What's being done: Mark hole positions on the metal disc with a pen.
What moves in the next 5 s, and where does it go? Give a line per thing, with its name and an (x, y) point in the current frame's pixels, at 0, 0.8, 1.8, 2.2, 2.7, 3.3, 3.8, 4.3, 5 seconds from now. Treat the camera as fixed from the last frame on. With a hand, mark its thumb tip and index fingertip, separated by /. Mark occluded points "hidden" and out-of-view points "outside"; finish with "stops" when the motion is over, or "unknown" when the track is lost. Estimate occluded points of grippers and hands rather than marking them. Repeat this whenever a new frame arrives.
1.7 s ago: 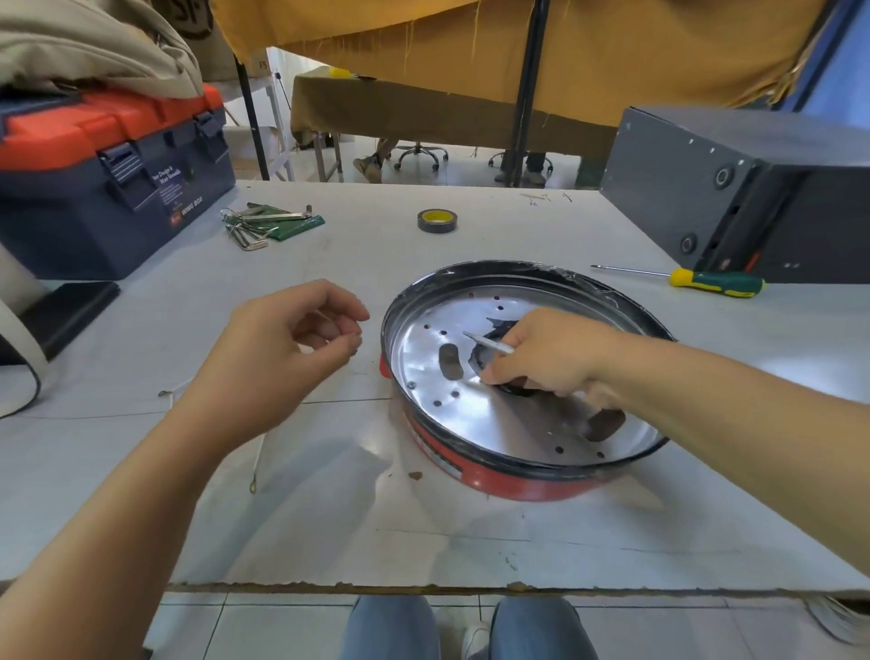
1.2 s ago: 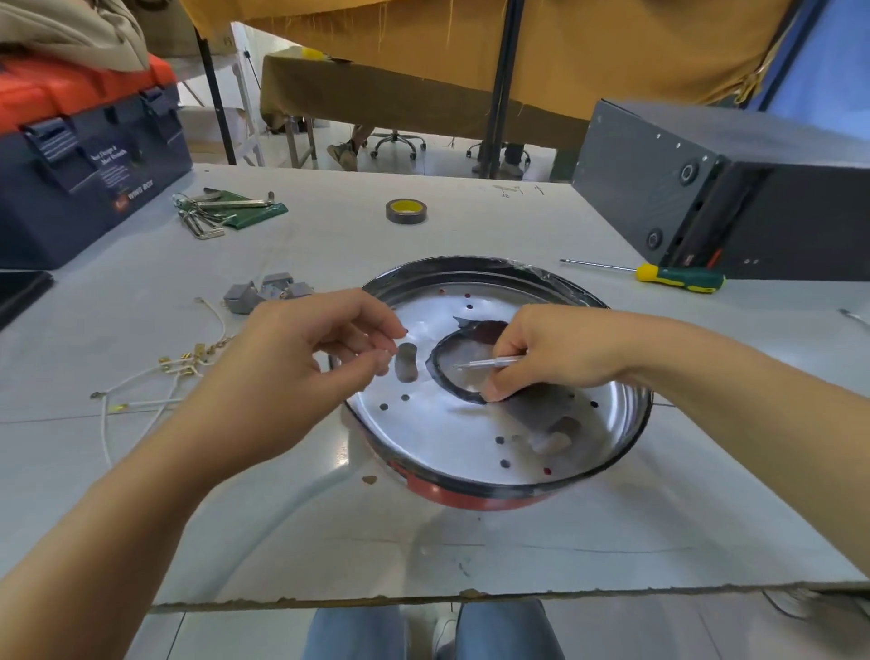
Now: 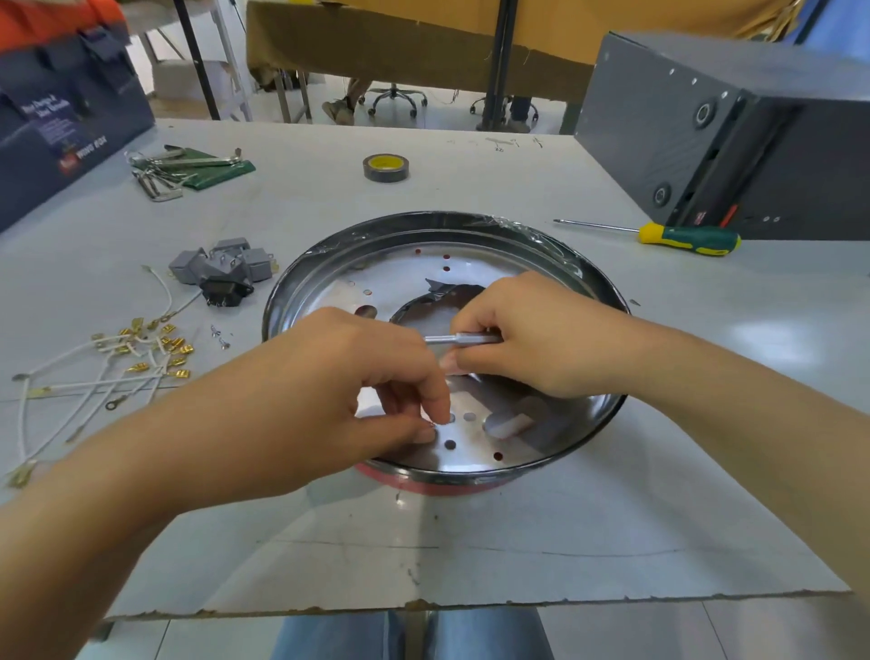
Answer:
silver pen-style screwdriver: (470, 339) (471, 343) (509, 274) (502, 277) (503, 290) (506, 295) (565, 310) (554, 266) (541, 344)
small silver screw: hidden hidden (500, 425) (498, 436) hidden hidden hidden (502, 450) (503, 450)
left hand: (440, 434)/(448, 435) (437, 434)/(438, 443) (500, 428)/(511, 428) (498, 434)/(516, 434) (507, 448)/(523, 452) (515, 448)/(512, 455) (516, 447)/(509, 448) (507, 454)/(518, 448) (507, 456)/(526, 443)
right hand: (435, 354)/(492, 368) (434, 357)/(485, 378) (515, 288)/(489, 305) (501, 293)/(478, 307) (500, 299)/(473, 312) (500, 299)/(474, 314) (517, 271)/(485, 275) (558, 273)/(508, 253) (510, 377)/(512, 386)

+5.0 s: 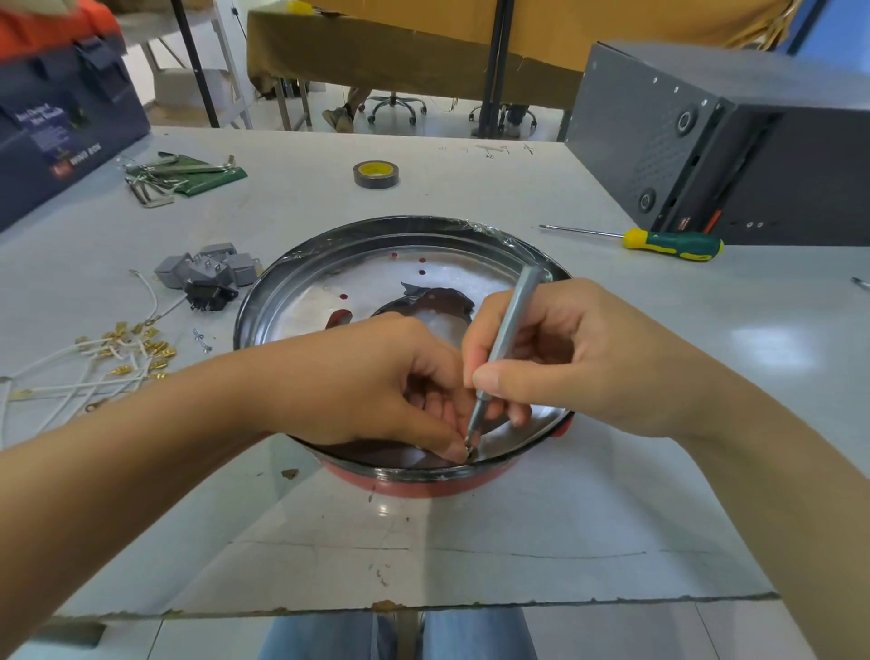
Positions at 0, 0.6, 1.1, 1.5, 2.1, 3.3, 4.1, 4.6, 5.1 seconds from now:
silver pen-style screwdriver: (503, 347) (494, 361) (502, 362) (503, 366) (494, 368) (488, 369) (479, 404) (489, 372) (497, 385)
left hand: (474, 459)/(490, 445) (475, 454)/(472, 445) (481, 456)/(480, 450) (467, 452)/(495, 434) (456, 441)/(502, 411) (449, 438)/(496, 408) (452, 436)/(503, 400) (454, 434)/(499, 407) (450, 437)/(495, 409)
right hand: (473, 380)/(474, 388) (465, 395)/(472, 410) (467, 415)/(486, 390) (468, 411)/(485, 407) (462, 411)/(475, 393) (450, 415)/(461, 405) (442, 398)/(471, 389) (448, 410)/(474, 416) (454, 431)/(470, 409)

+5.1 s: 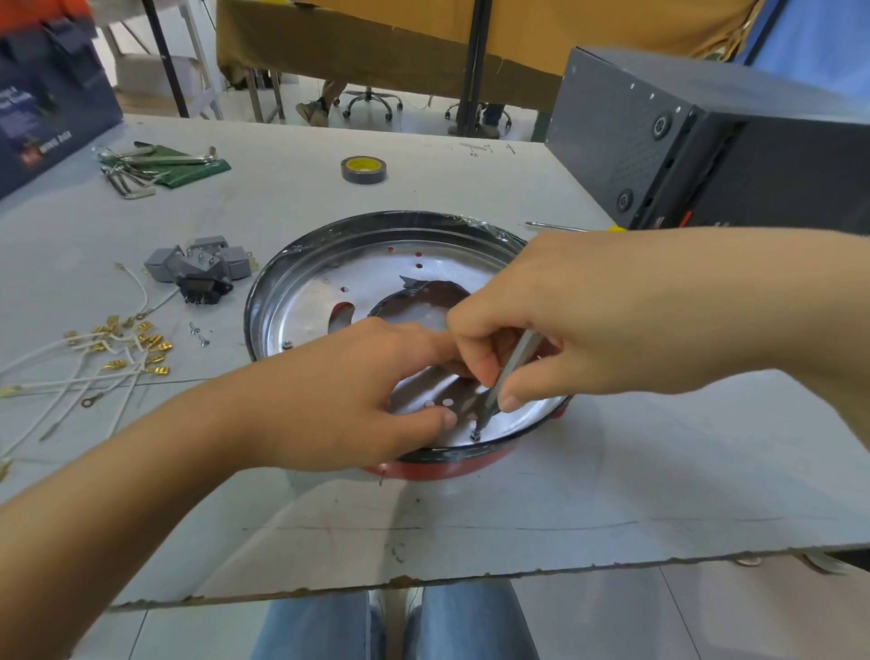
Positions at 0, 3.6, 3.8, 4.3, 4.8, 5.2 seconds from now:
silver pen-style screwdriver: (511, 367) hidden hidden hidden (536, 320) (550, 261)
small silver screw: (474, 437) hidden hidden hidden (350, 314) (350, 314)
left hand: (464, 418)/(503, 392) (466, 411)/(481, 400) (463, 410)/(476, 406) (463, 412)/(500, 398) (462, 406)/(501, 363) (536, 459)/(460, 382)

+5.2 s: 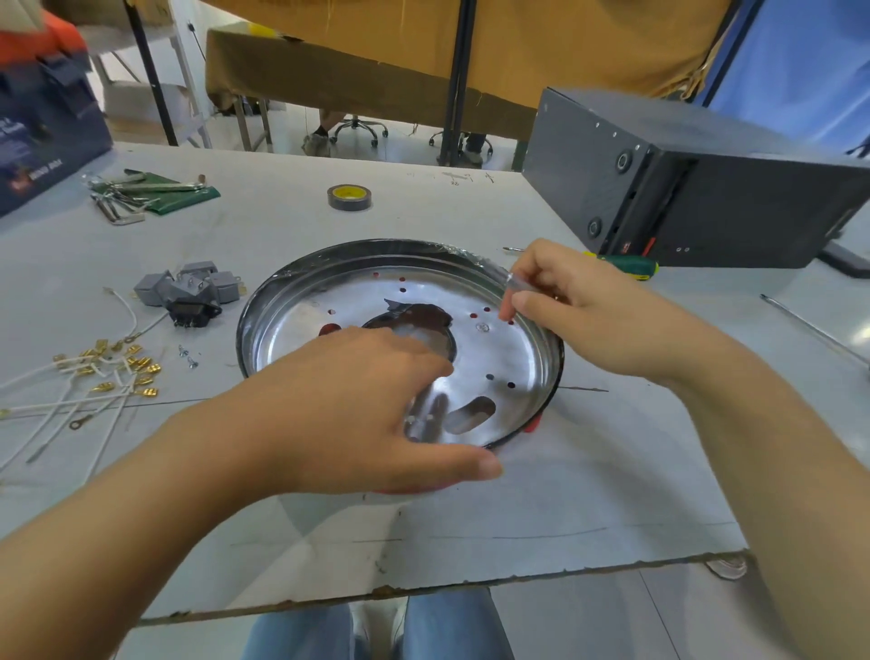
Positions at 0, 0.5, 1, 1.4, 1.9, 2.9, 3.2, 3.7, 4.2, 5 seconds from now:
round metal disc pan with red base: (400, 354) (388, 366) (414, 395) (455, 387) (460, 384) (462, 382) (463, 383) (464, 382) (473, 385) (472, 381)
silver pen-style screwdriver: (519, 286) (519, 322) (455, 370) (456, 360) (436, 361) (424, 355) (426, 357) (423, 355) (430, 358) (432, 359)
left hand: (504, 466)/(439, 399) (453, 496)/(426, 441) (403, 528)/(453, 437) (423, 537)/(437, 411) (381, 457)/(419, 385) (323, 348)/(319, 379) (315, 353)/(317, 382) (300, 356)/(312, 380) (302, 321)/(304, 374) (192, 349)/(212, 351)
right hand: (510, 295)/(511, 300) (483, 342)/(476, 337) (437, 406)/(444, 409) (431, 406)/(447, 407) (415, 398)/(450, 400) (402, 383)/(441, 391) (401, 385)/(435, 394) (400, 384)/(434, 395) stops

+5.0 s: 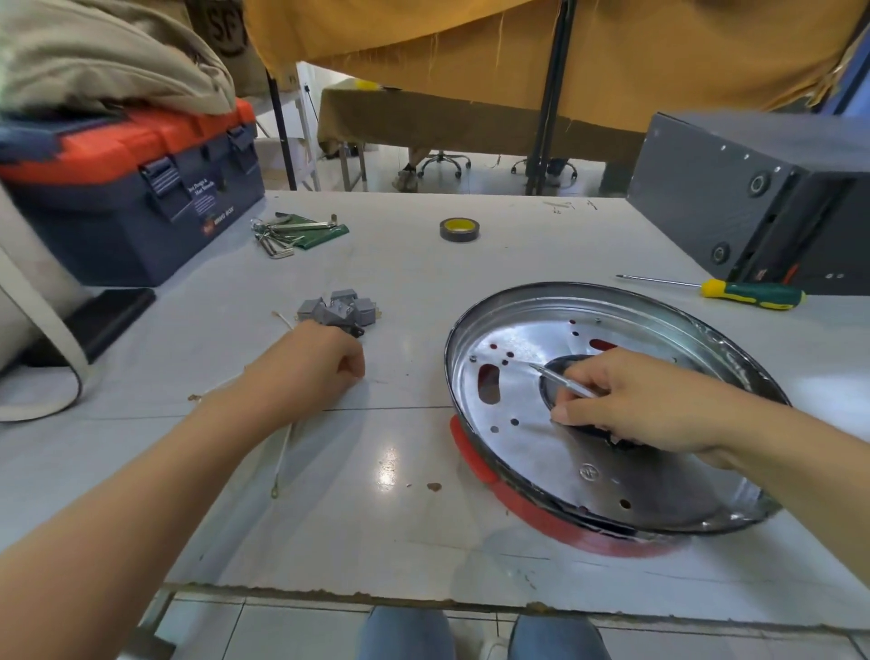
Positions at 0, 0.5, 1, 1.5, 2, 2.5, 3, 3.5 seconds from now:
round metal disc pan with red base: (614, 410) (597, 413) (597, 414) (592, 415) (596, 415) (597, 414) (597, 415) (589, 417)
silver pen-style screwdriver: (571, 385) (556, 384) (562, 391) (551, 388) stops
small silver screw: hidden hidden (555, 417) (518, 400) hidden hidden hidden hidden
left hand: (347, 365)/(361, 368) (462, 358)/(469, 355) (556, 444)/(558, 440) (519, 391)/(510, 392) (430, 369)/(429, 384) (434, 369)/(431, 389) (430, 367)/(429, 389) (419, 368)/(425, 393)

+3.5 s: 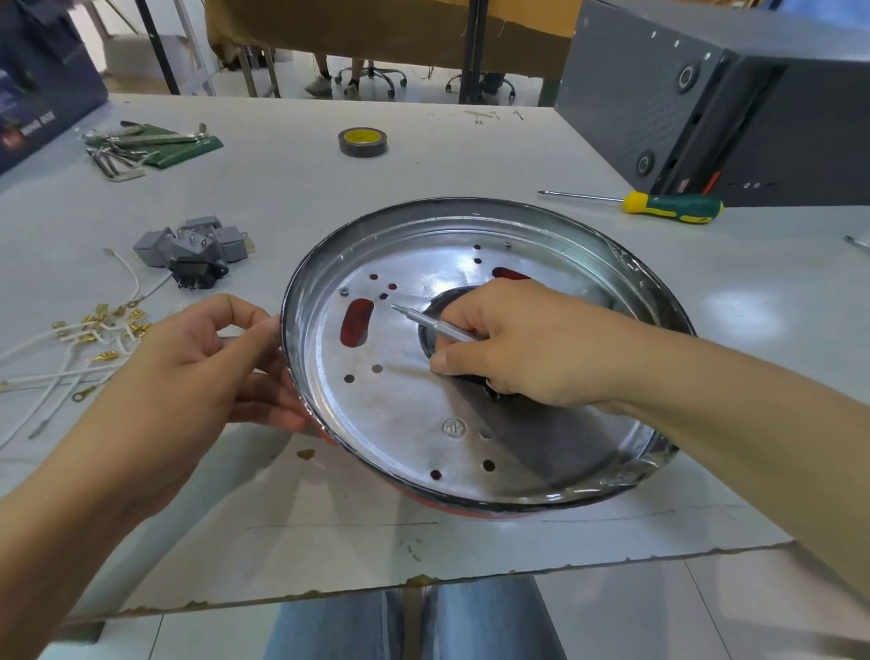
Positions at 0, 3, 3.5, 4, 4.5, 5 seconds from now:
silver pen-style screwdriver: (443, 327) (465, 333) stops
small silver screw: hidden (447, 437) (448, 455) (450, 470) (453, 471) (457, 471)
left hand: (276, 310)/(284, 341) (460, 447)/(493, 446) (458, 468)/(493, 457) (455, 457)/(493, 455) (473, 469)/(495, 442) (471, 474)/(465, 480)
right hand: (424, 356)/(467, 372) (428, 360)/(498, 361) (431, 358)/(496, 365) (428, 357)/(495, 366) (430, 357)/(501, 365) (434, 359)/(478, 371)

